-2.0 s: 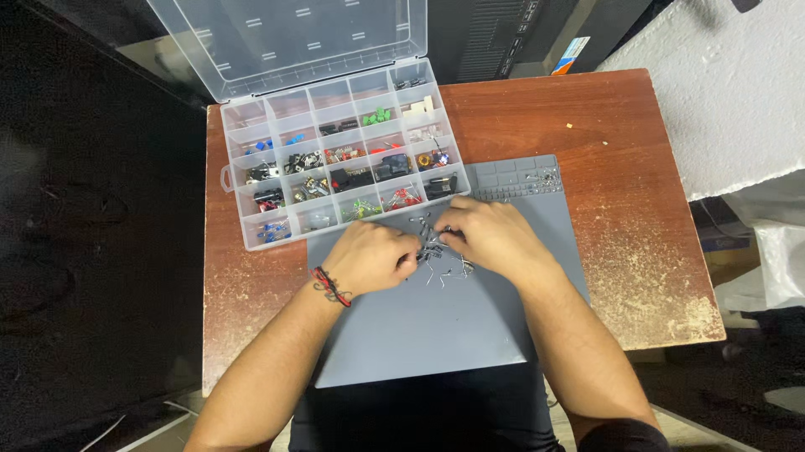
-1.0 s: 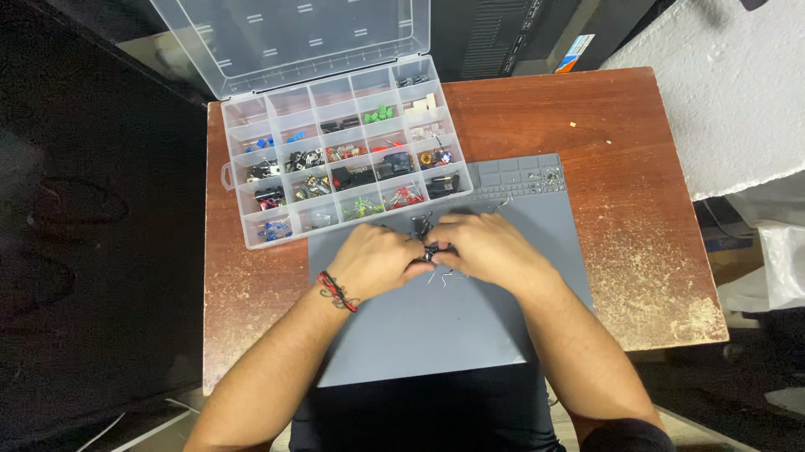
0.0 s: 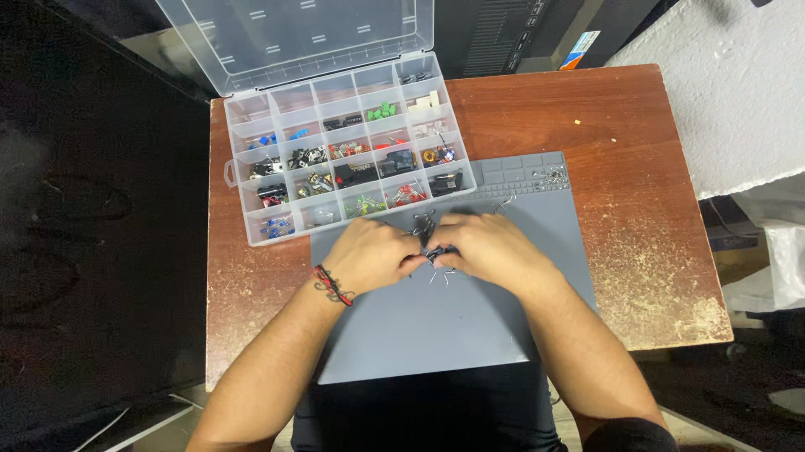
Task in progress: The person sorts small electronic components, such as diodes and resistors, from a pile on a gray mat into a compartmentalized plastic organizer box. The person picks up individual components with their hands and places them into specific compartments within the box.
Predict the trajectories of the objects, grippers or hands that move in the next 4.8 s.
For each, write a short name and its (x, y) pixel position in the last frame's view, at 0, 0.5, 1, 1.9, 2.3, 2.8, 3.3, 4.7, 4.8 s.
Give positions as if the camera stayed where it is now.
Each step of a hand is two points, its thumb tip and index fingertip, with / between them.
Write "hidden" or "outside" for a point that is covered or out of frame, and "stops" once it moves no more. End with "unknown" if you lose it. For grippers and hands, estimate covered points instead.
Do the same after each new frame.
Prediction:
pile of small electronic components: (431, 251) (431, 246) (437, 243) (470, 234) (475, 237) (479, 237) (437, 263) stops
left hand: (417, 254)/(399, 261) (424, 253)/(407, 258) (423, 255)/(410, 257) (422, 257)/(404, 262) (417, 258)/(400, 263) (421, 258)/(408, 261) (439, 247)/(434, 232) (423, 223)/(429, 211) (426, 223)/(431, 210)
right hand: (441, 262)/(440, 255) (440, 259)/(437, 253) (437, 254)/(439, 250) (452, 252)/(449, 257) (449, 260)/(447, 262) (461, 251)/(454, 251) (444, 227)/(444, 219) (439, 219)/(439, 214) (437, 218)/(437, 212)

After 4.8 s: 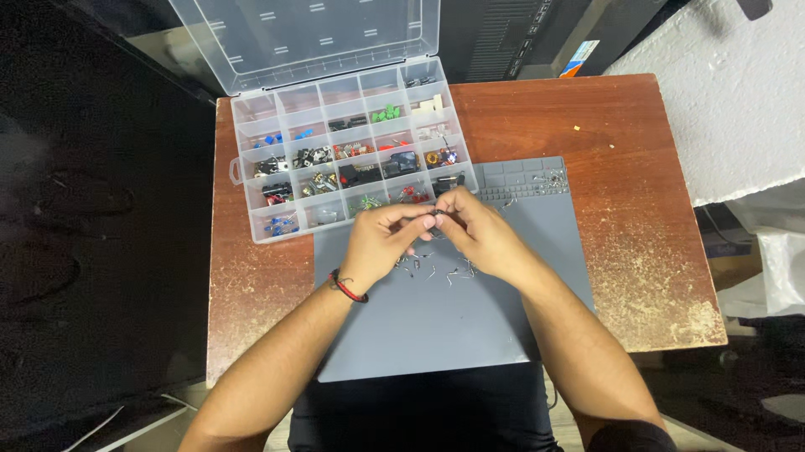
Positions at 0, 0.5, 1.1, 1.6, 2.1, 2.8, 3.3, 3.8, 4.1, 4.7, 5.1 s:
small black diode: (435, 213) (436, 218) (438, 227) (437, 222) (460, 179) (432, 74) hidden hidden hidden hidden hidden
small black diode: hidden hidden hidden hidden hidden hidden hidden (428, 206) (428, 208) (437, 94) (422, 69)
left hand: (429, 223)/(434, 210) (430, 226)/(433, 216) (435, 236)/(436, 225) (430, 227)/(435, 220) (439, 244)/(445, 238) (440, 249)/(442, 246) (437, 244)/(441, 239) (427, 212)/(432, 203) (423, 209)/(431, 200) (429, 216)/(436, 205) (432, 219)/(438, 209)
right hand: (440, 218)/(440, 213) (437, 221)/(441, 217) (440, 232)/(446, 225) (436, 228)/(438, 222) (466, 179)/(465, 175) (444, 74)/(435, 65) (437, 78)/(427, 89) (432, 210)/(437, 198) (440, 212)/(435, 204) (441, 98)/(436, 91) (431, 75)/(425, 63)

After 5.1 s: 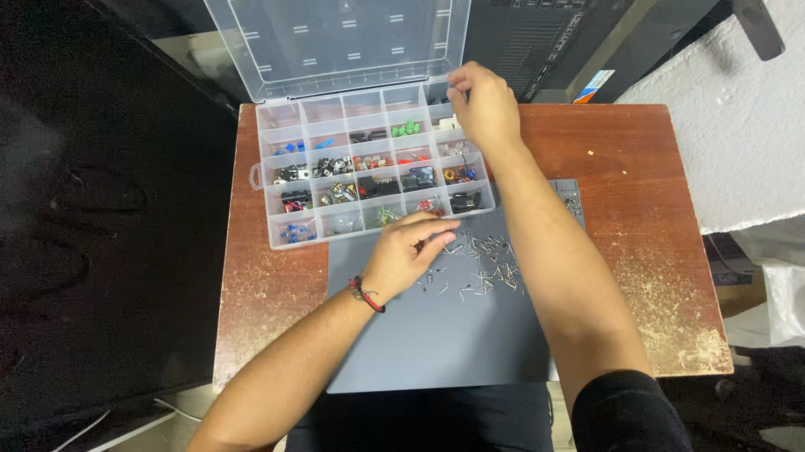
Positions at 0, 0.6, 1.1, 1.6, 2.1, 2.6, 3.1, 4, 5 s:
small black diode: hidden (451, 228) (450, 228) (456, 144) (449, 94) hidden hidden hidden hidden
small black diode: hidden hidden hidden (457, 235) (457, 234) (449, 224) (444, 213) hidden hidden
left hand: (452, 235)/(459, 226) (450, 234)/(452, 215) (445, 233)/(438, 226) (453, 237)/(447, 230) (454, 239)/(447, 239) (441, 231)/(443, 223) (436, 224)/(435, 217) (443, 231)/(445, 223) (433, 222)/(436, 206)
right hand: (456, 94)/(450, 82) (464, 187)/(460, 184) (455, 237)/(454, 227) (461, 152)/(457, 138) (458, 94)/(457, 91) (449, 183)/(447, 181) (455, 214)/(457, 210) (462, 88)/(466, 64) (459, 177)/(457, 177)

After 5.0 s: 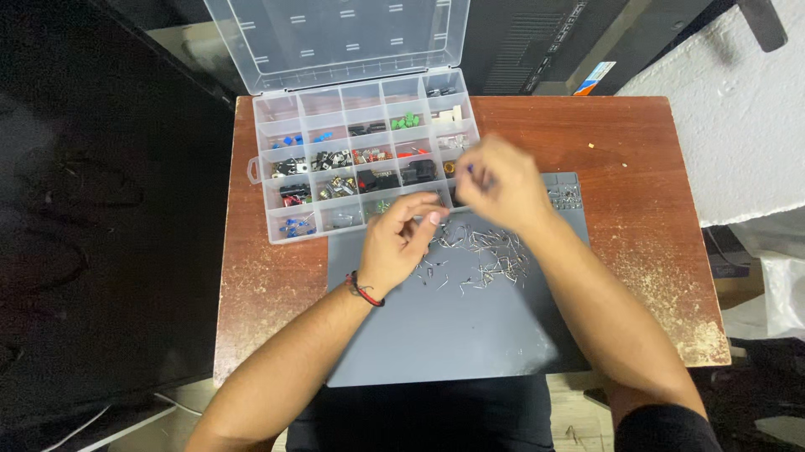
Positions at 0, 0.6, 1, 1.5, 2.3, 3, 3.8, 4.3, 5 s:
left hand: (432, 215)/(435, 199) (429, 217)/(439, 209) (404, 215)/(424, 208) (400, 214)/(416, 207) (405, 214)/(418, 208) (406, 217)/(418, 213) (411, 222)/(426, 216) (411, 222)/(426, 221) (411, 223)/(428, 222)
right hand: (458, 170)/(456, 170) (511, 101)/(513, 84) (468, 224)/(483, 245) (435, 261)/(426, 252) (443, 258)/(442, 253) (494, 97)/(495, 91) (473, 108)/(464, 90) (470, 75)/(449, 60) (438, 61)/(458, 71)

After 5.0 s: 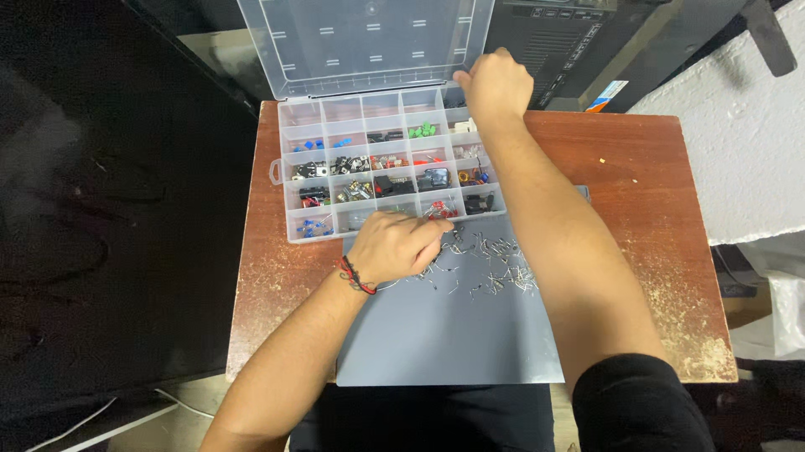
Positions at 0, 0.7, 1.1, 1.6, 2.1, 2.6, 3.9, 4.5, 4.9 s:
small diode with wire leads: hidden hidden hidden hidden hidden hidden hidden (468, 247) (479, 234)
pile of small electronic components: (485, 259) (485, 259) (485, 259) (485, 259) (485, 259) (450, 263) (454, 260) (460, 258) (475, 264)
left hand: (428, 229)/(445, 229) (426, 229)/(443, 225) (427, 223)/(440, 214) (426, 220)/(438, 206) (431, 268)/(419, 267) (418, 278)/(418, 266) (427, 270)/(416, 270) (426, 275)/(416, 277) (438, 265)/(426, 263)
right hand: (456, 75)/(475, 85) (476, 91)/(465, 84) (516, 163)/(517, 135) (513, 214)/(513, 226) (498, 228)/(502, 237) (448, 273)/(448, 264) (456, 268)/(458, 265) (473, 250)/(472, 241) (482, 240)/(483, 231)

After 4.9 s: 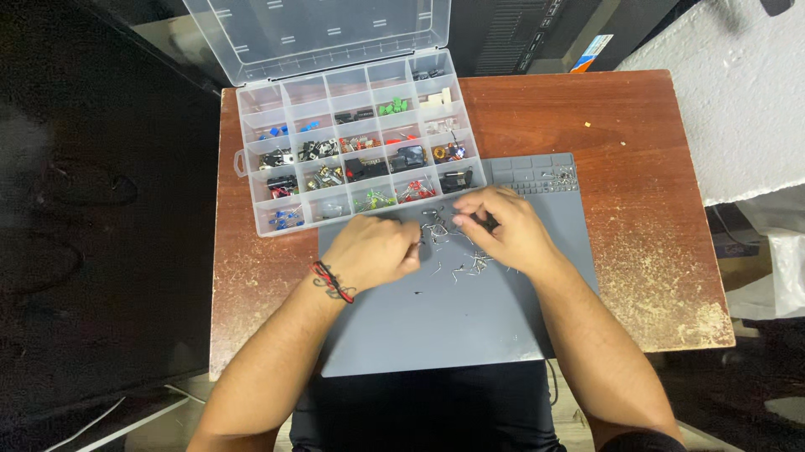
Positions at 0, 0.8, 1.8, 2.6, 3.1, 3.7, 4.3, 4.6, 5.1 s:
left hand: (414, 248)/(402, 247) (437, 227)/(438, 220) (439, 226)/(441, 211) (437, 222)/(442, 212) (435, 216)/(441, 210) (434, 214)/(436, 208) (436, 217)/(438, 210) (440, 220)/(442, 214) (419, 198)/(423, 191)
right hand: (457, 219)/(457, 210) (442, 227)/(440, 214) (450, 219)/(448, 216) (449, 217)/(448, 211) (446, 216)/(445, 210) (453, 212)/(455, 209) (449, 215)/(451, 211) (449, 213)/(445, 203) (457, 208)/(454, 203)

